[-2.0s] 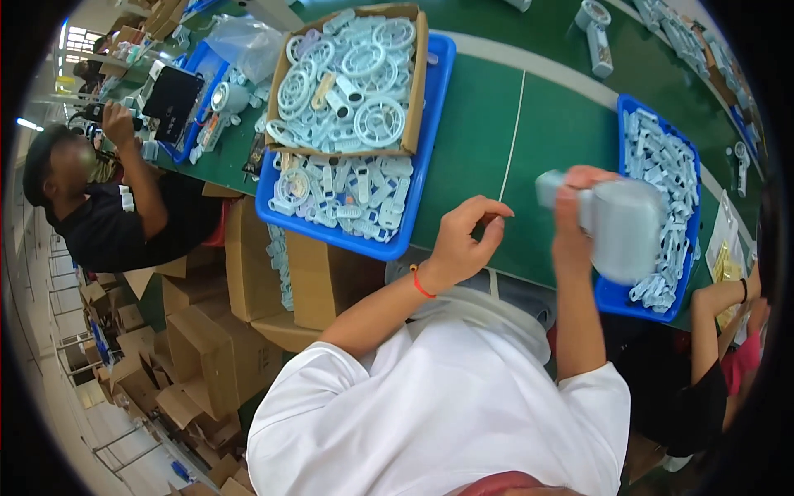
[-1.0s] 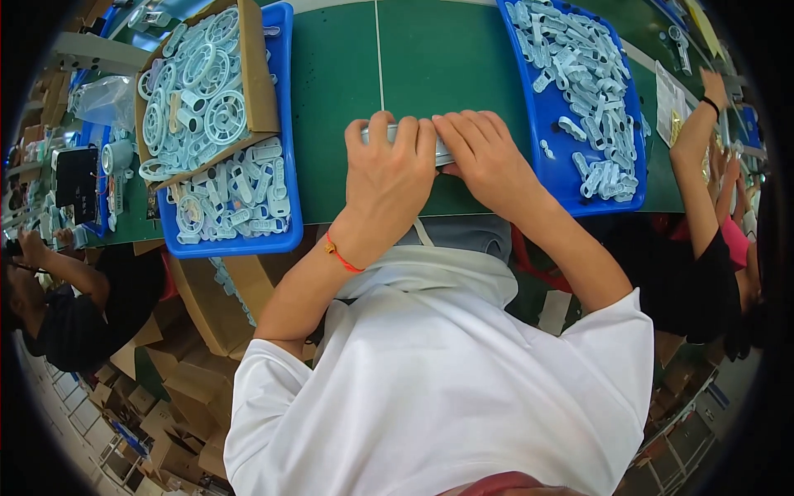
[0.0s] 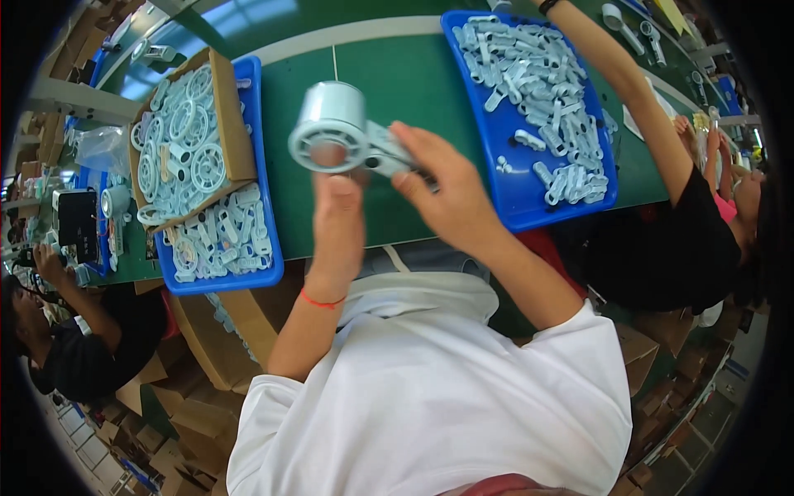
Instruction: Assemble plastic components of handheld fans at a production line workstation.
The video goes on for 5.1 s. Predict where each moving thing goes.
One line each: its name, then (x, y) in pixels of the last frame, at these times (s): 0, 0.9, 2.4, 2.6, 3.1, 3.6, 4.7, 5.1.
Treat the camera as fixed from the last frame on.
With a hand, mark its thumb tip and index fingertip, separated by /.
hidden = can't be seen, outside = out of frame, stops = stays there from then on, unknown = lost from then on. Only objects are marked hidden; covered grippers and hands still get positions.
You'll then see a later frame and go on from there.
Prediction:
light blue handheld fan: (350, 134) (545, 1) stops
light blue handheld fan: hidden outside (389, 138) (393, 137) (399, 138) (403, 141) (460, 160) (360, 168)
small light blue handle cover: hidden (534, 133) (410, 172) (408, 173) (413, 177) (413, 177) hidden hidden
left hand: (376, 174)/(330, 135) outside (423, 193)/(374, 137) (420, 191)/(377, 136) (422, 195)/(380, 132) (419, 194)/(381, 138) (378, 190)/(331, 145) (408, 269)/(415, 266)
right hand: (404, 183)/(393, 139) (509, 141)/(528, 105) (415, 177)/(415, 157) (416, 173)/(419, 156) (414, 175)/(424, 166) (416, 173)/(428, 167) (402, 165)/(413, 137) (372, 184)/(359, 156)

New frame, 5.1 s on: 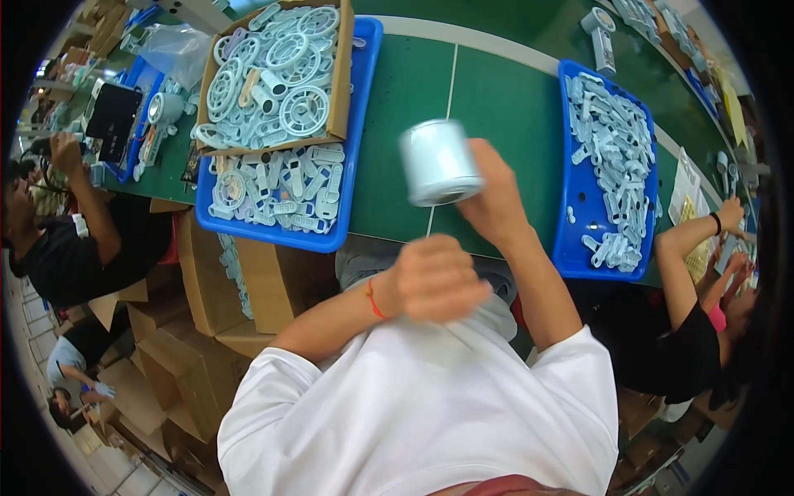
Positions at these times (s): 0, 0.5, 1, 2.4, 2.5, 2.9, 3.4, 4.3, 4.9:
light blue handheld fan: (444, 166) (443, 183) (450, 186) (505, 235) (485, 232) (494, 173) (461, 170) (463, 219) (462, 217)
light blue handheld fan: outside outside outside outside outside outside (512, 79) (506, 109) (506, 109)
left hand: (465, 276)/(478, 276) (447, 201)/(458, 169) (446, 207)/(462, 168) outside outside (522, 8)/(514, 3) (472, 121)/(483, 90) (463, 239)/(472, 199) (469, 237)/(475, 205)
right hand: (449, 184)/(450, 155) (470, 214)/(469, 171) (473, 215)/(470, 171) (462, 249)/(506, 181) (457, 239)/(490, 189) (467, 196)/(494, 159) (448, 190)/(468, 167) (475, 237)/(488, 203) (490, 243)/(490, 206)

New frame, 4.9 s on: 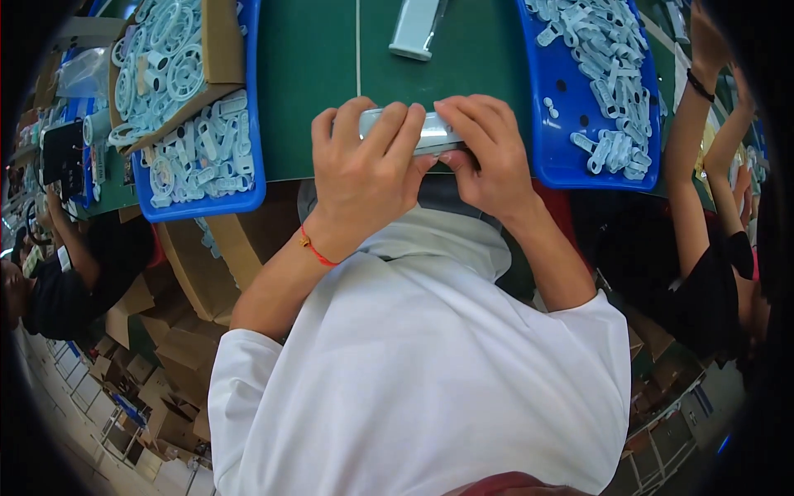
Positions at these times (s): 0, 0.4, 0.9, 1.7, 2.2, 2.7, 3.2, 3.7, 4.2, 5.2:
light blue handheld fan: (407, 130) (404, 92) (413, 94) (520, 84) (504, 110) (431, 99) (428, 105) (419, 82) outside hidden
left hand: (423, 153)/(417, 112) (394, 140)/(362, 99) (412, 153)/(400, 101) (414, 128)/(385, 83) (370, 120)/(370, 115) (427, 137)/(432, 89) (433, 128)/(439, 89) (420, 117)/(364, 42) outside outside
right hand: (454, 157)/(439, 110) (427, 161)/(441, 96) (419, 155)/(436, 88) (446, 78)/(477, 26) (428, 110)/(437, 92) (462, 141)/(455, 87) (458, 134)/(458, 91) (450, 136)/(463, 75) (539, 49)/(536, 21) (558, 52)/(551, 29)

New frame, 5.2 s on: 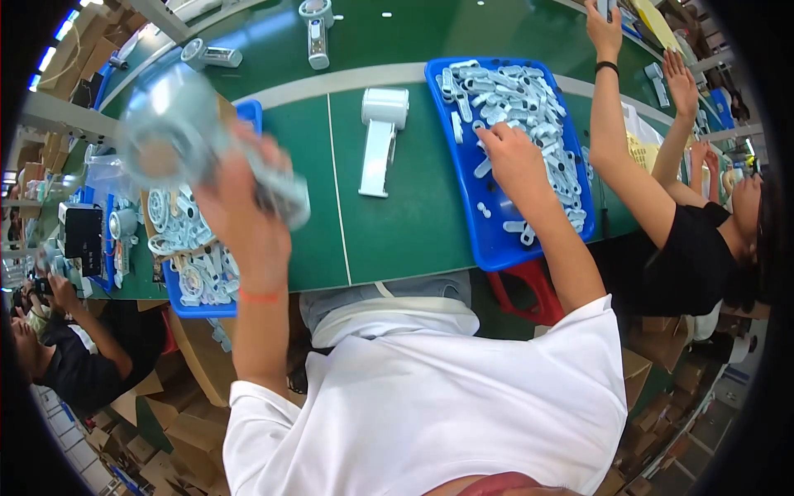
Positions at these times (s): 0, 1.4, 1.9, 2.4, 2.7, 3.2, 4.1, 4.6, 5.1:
light blue handheld fan: (205, 151) (349, 212) (363, 208) (369, 210) (371, 208) (421, 251) (354, 239) (352, 236) (261, 21)
left hand: (237, 139)/(241, 126) (382, 259)/(349, 205) (396, 266)/(349, 205) (387, 255)/(350, 211) (386, 258)/(362, 212) (329, 262)/(333, 256) (366, 259)/(371, 222) (373, 248)/(351, 209) (280, 37)/(256, 43)
right hand: (492, 148)/(484, 129) (381, 242)/(381, 220) (383, 246)/(388, 226) (383, 244)/(390, 228) (369, 251)/(376, 214) (367, 251)/(374, 222) (394, 255)/(380, 221) (393, 249)/(383, 211) (467, 135)/(473, 119)

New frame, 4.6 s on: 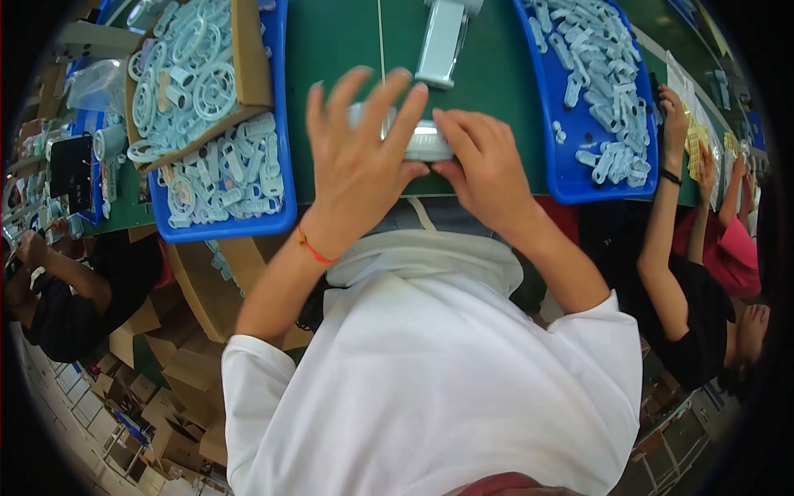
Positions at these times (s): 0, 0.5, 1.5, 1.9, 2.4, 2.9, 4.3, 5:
light blue handheld fan: (403, 136) outside outside stops
light blue handheld fan: hidden outside hidden (232, 99) (384, 105) (411, 100) (404, 160) (405, 152)
left hand: (424, 157)/(408, 99) outside unknown
right hand: (446, 163)/(445, 111) (538, 54)/(547, 39) (569, 51)/(568, 44) (469, 148)/(458, 135) (467, 166)/(457, 136) (445, 151)/(443, 125) (420, 173)/(410, 127) (442, 179)/(440, 126)

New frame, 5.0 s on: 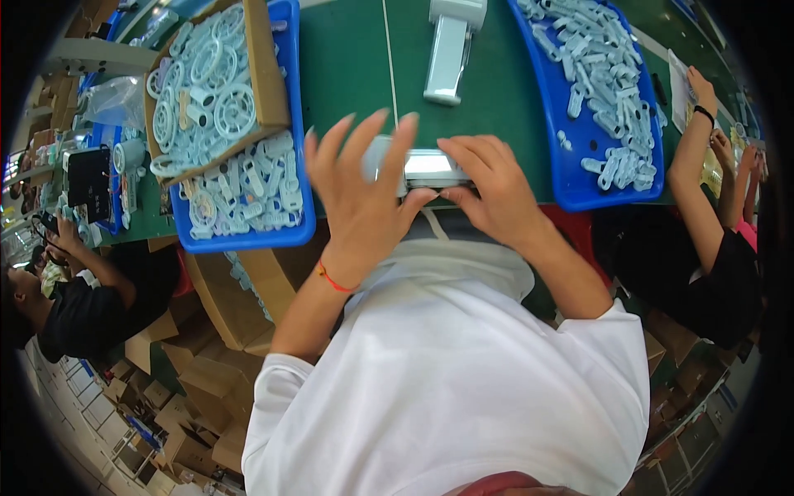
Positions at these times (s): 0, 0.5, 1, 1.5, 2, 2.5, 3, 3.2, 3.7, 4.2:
light blue handheld fan: (412, 166) outside outside stops
light blue handheld fan: outside outside outside outside (386, 122) (428, 112) (427, 115) (433, 116) (488, 122) (423, 167)
small light blue handle cover: hidden hidden (482, 151) (474, 149) (465, 148) (455, 151) (450, 154) (445, 158) hidden hidden
left hand: (423, 189)/(385, 138) outside outside outside (426, 163)/(388, 117) (458, 178)/(406, 107) (458, 182)/(406, 112) (450, 179)/(409, 117) (433, 175)/(395, 115) (434, 195)/(429, 145)
right hand: (450, 189)/(445, 139) (543, 54)/(538, 32) (489, 156)/(476, 139) (494, 163)/(475, 140) (472, 156)/(461, 122) (459, 158)/(460, 134) (454, 159)/(459, 141) (454, 159)/(460, 147) (435, 156)/(440, 116) (444, 184)/(426, 137)

